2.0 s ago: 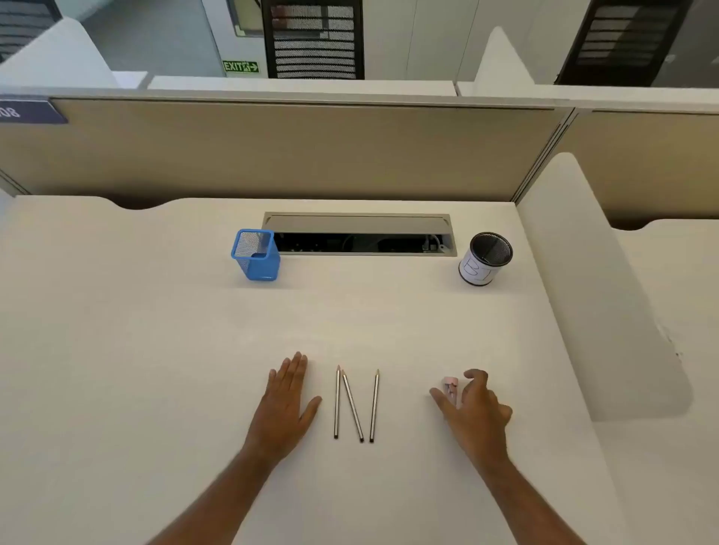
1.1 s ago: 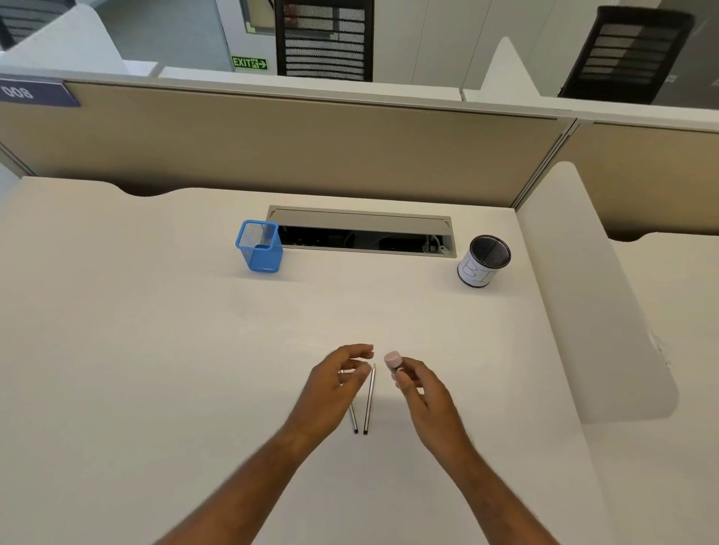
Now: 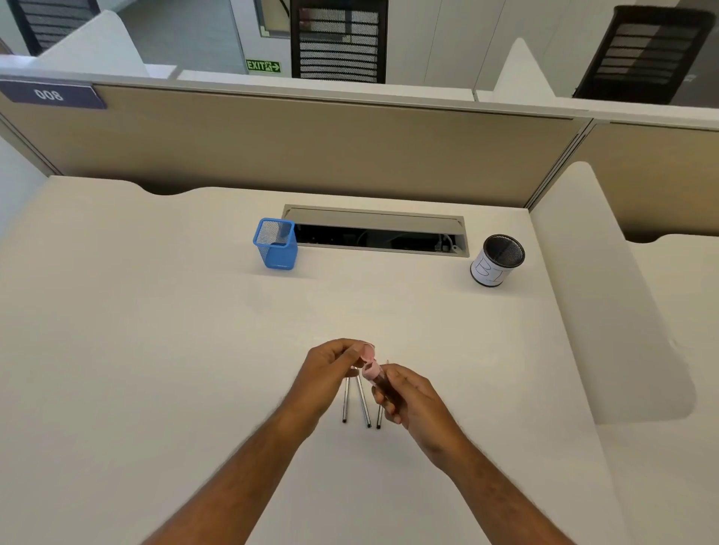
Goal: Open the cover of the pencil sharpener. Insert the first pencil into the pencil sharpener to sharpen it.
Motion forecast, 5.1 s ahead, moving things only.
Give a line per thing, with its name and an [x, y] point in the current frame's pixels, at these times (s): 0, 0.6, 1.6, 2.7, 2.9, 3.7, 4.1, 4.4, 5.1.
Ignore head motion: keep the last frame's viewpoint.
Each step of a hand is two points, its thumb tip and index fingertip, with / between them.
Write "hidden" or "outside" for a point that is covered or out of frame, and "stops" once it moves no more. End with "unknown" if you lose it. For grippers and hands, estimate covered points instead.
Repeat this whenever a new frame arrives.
pink and clear pencil sharpener: [375, 374] [363, 356] [324, 363] [332, 349] [332, 350] [328, 344] stops
silver and black striped pencil: [381, 407] [381, 407] [392, 377] [387, 362] [386, 363] [385, 357] [387, 362] [387, 360] [387, 354]
left hand: [355, 346]/[373, 353] [365, 353]/[367, 340] [328, 366]/[324, 349] [334, 357]/[326, 339] [332, 358]/[327, 339] [331, 350]/[324, 333] [334, 354]/[327, 338] [332, 353]/[326, 337] [331, 347]/[325, 332]
right hand: [392, 369]/[368, 378] [394, 364]/[387, 384] [395, 389]/[406, 392] [403, 361]/[395, 369] [402, 358]/[392, 369] [400, 358]/[398, 363] [404, 353]/[393, 375] [399, 369]/[397, 368] [402, 360]/[399, 361]

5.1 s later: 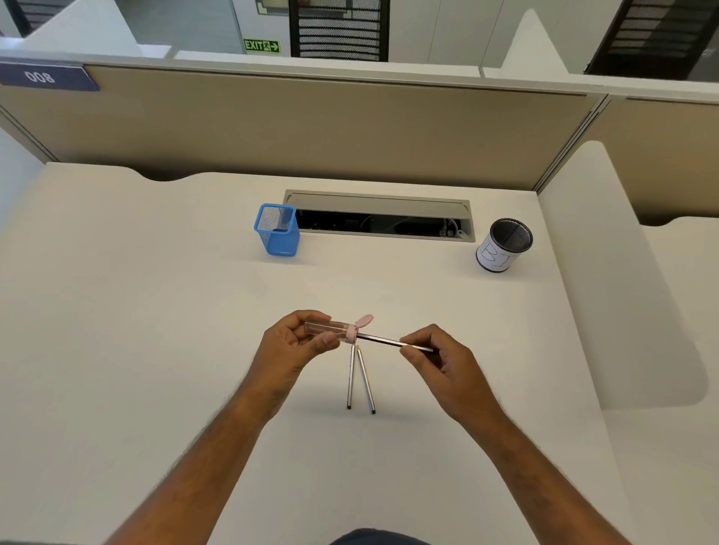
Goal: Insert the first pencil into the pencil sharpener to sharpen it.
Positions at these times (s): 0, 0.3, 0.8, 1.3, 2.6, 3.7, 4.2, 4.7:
pink and clear pencil sharpener: [333, 330] [338, 331] [335, 331] [332, 328] [337, 333] [341, 337] [335, 335] [336, 346]
silver and black striped pencil: [392, 342] [397, 347] [394, 344] [391, 339] [396, 343] [400, 345] [394, 342] [397, 363]
left hand: [335, 335]/[329, 320] [340, 337]/[334, 320] [339, 335]/[332, 320] [335, 333]/[328, 316] [339, 336]/[333, 321] [343, 340]/[337, 327] [337, 339]/[332, 325] [339, 355]/[333, 336]
right hand: [407, 347]/[405, 348] [414, 339]/[405, 357] [410, 345]/[405, 354] [404, 344]/[401, 343] [414, 345]/[410, 351] [421, 341]/[413, 352] [415, 349]/[413, 350] [416, 353]/[416, 385]

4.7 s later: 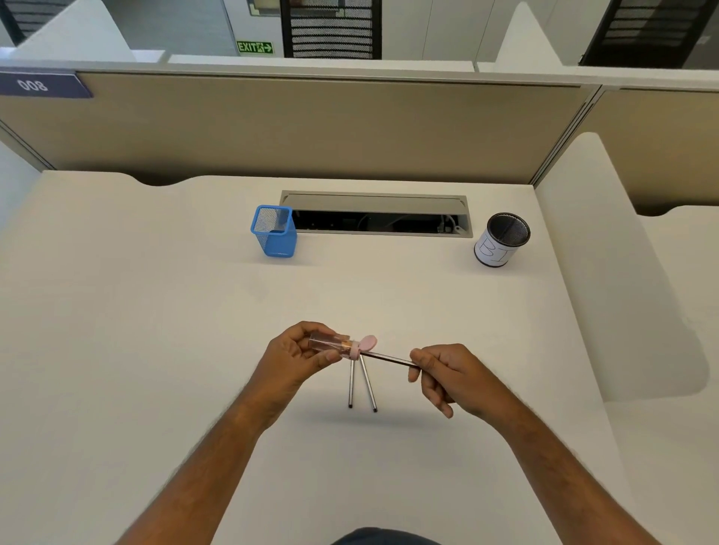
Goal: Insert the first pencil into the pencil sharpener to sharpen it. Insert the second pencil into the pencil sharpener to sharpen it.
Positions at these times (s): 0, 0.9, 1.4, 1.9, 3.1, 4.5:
pink and clear pencil sharpener: [335, 345] [314, 354] [308, 361] [308, 362] [319, 371] [324, 356]
silver and black striped pencil: [368, 381] [368, 381] [368, 381] [368, 381] [365, 377] [392, 360]
left hand: [338, 354]/[332, 336] [321, 365]/[308, 347] [316, 372]/[303, 358] [314, 373]/[304, 358] [322, 383]/[317, 368] [327, 365]/[322, 347]
right hand: [415, 350]/[415, 382] [406, 379]/[414, 388] [406, 367]/[417, 370] [403, 368]/[423, 377] [365, 385]/[385, 389] [416, 365]/[411, 365]

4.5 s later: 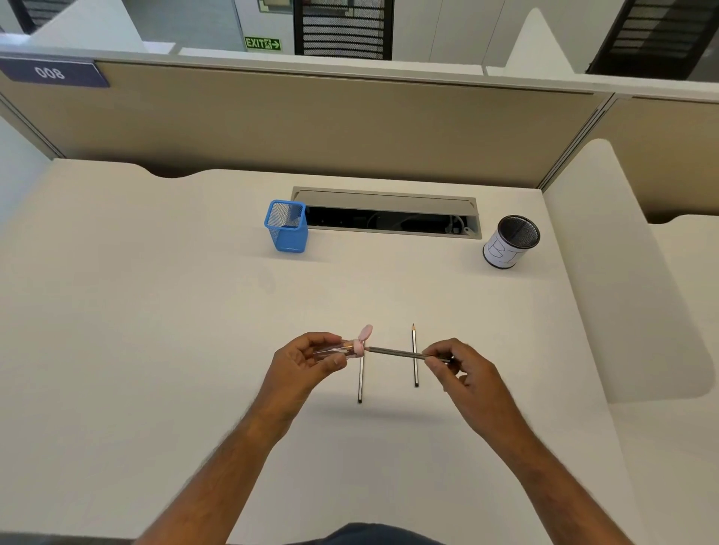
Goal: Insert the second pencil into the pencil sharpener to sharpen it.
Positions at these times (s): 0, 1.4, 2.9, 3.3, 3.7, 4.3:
left hand: [342, 359]/[337, 341] [338, 347]/[336, 332] stops
right hand: [431, 361]/[427, 360] [432, 354]/[421, 369] [427, 352]/[417, 369] [422, 360]/[416, 356] [421, 352]/[408, 371] [425, 351]/[417, 373]

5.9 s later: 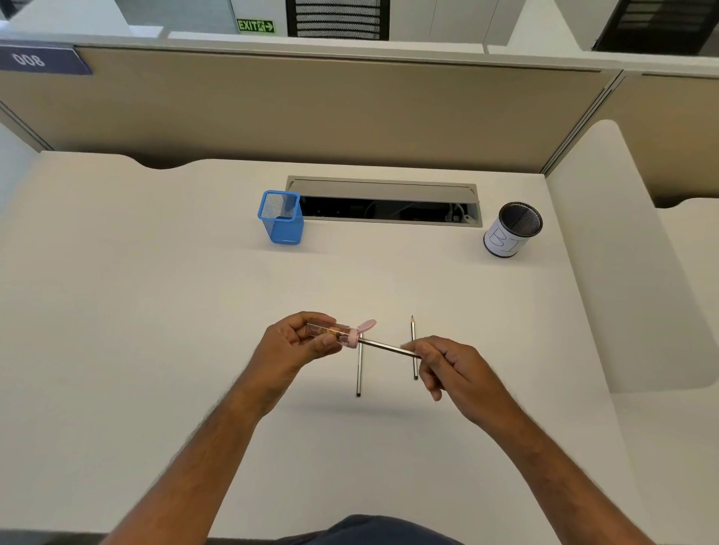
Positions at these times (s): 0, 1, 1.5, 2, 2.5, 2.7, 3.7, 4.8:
pink and clear pencil sharpener: [334, 334] [329, 334] [337, 345] [315, 332] [322, 337] [321, 335] [329, 337] [329, 332]
silver and black striped pencil: [394, 349] [391, 345] [403, 368] [410, 365] [394, 359] [395, 355] [392, 345] [392, 344]
left hand: [334, 336]/[334, 322] [330, 338]/[329, 323] [332, 350]/[333, 332] [316, 341]/[313, 327] [329, 339]/[322, 327] [329, 336]/[322, 324] [334, 346]/[335, 328] [331, 338]/[332, 321]
right hand: [422, 346]/[405, 354] [416, 354]/[411, 353] [413, 355]/[408, 385] [424, 362]/[420, 387] [408, 364]/[413, 374] [410, 364]/[415, 364] [413, 335]/[403, 357] [414, 349]/[408, 354]

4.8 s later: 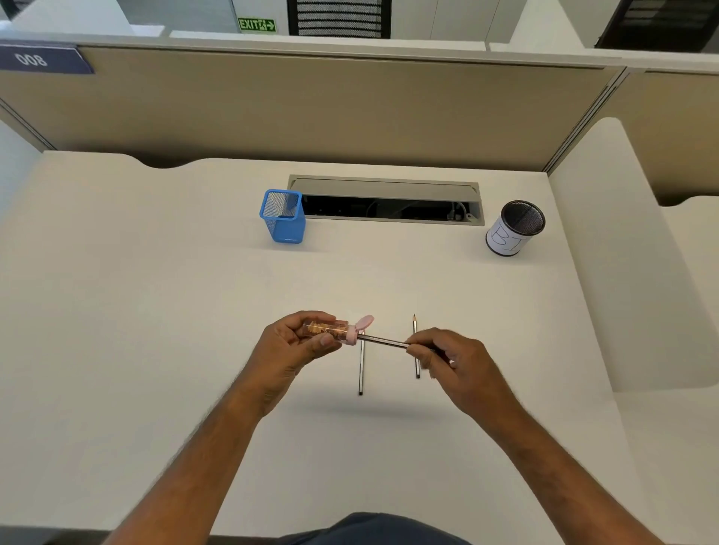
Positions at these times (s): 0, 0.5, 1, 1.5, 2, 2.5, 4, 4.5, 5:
silver and black striped pencil: [394, 343] [397, 344] [397, 345] [397, 349] [396, 351] [409, 360] [400, 350] stops
right hand: [416, 347]/[410, 353] [409, 352]/[407, 350] [416, 335]/[401, 345] [412, 339]/[404, 367] [410, 350]/[406, 366] [420, 349]/[415, 381] [409, 353]/[406, 355] [408, 348]/[402, 353] [409, 341]/[399, 365]

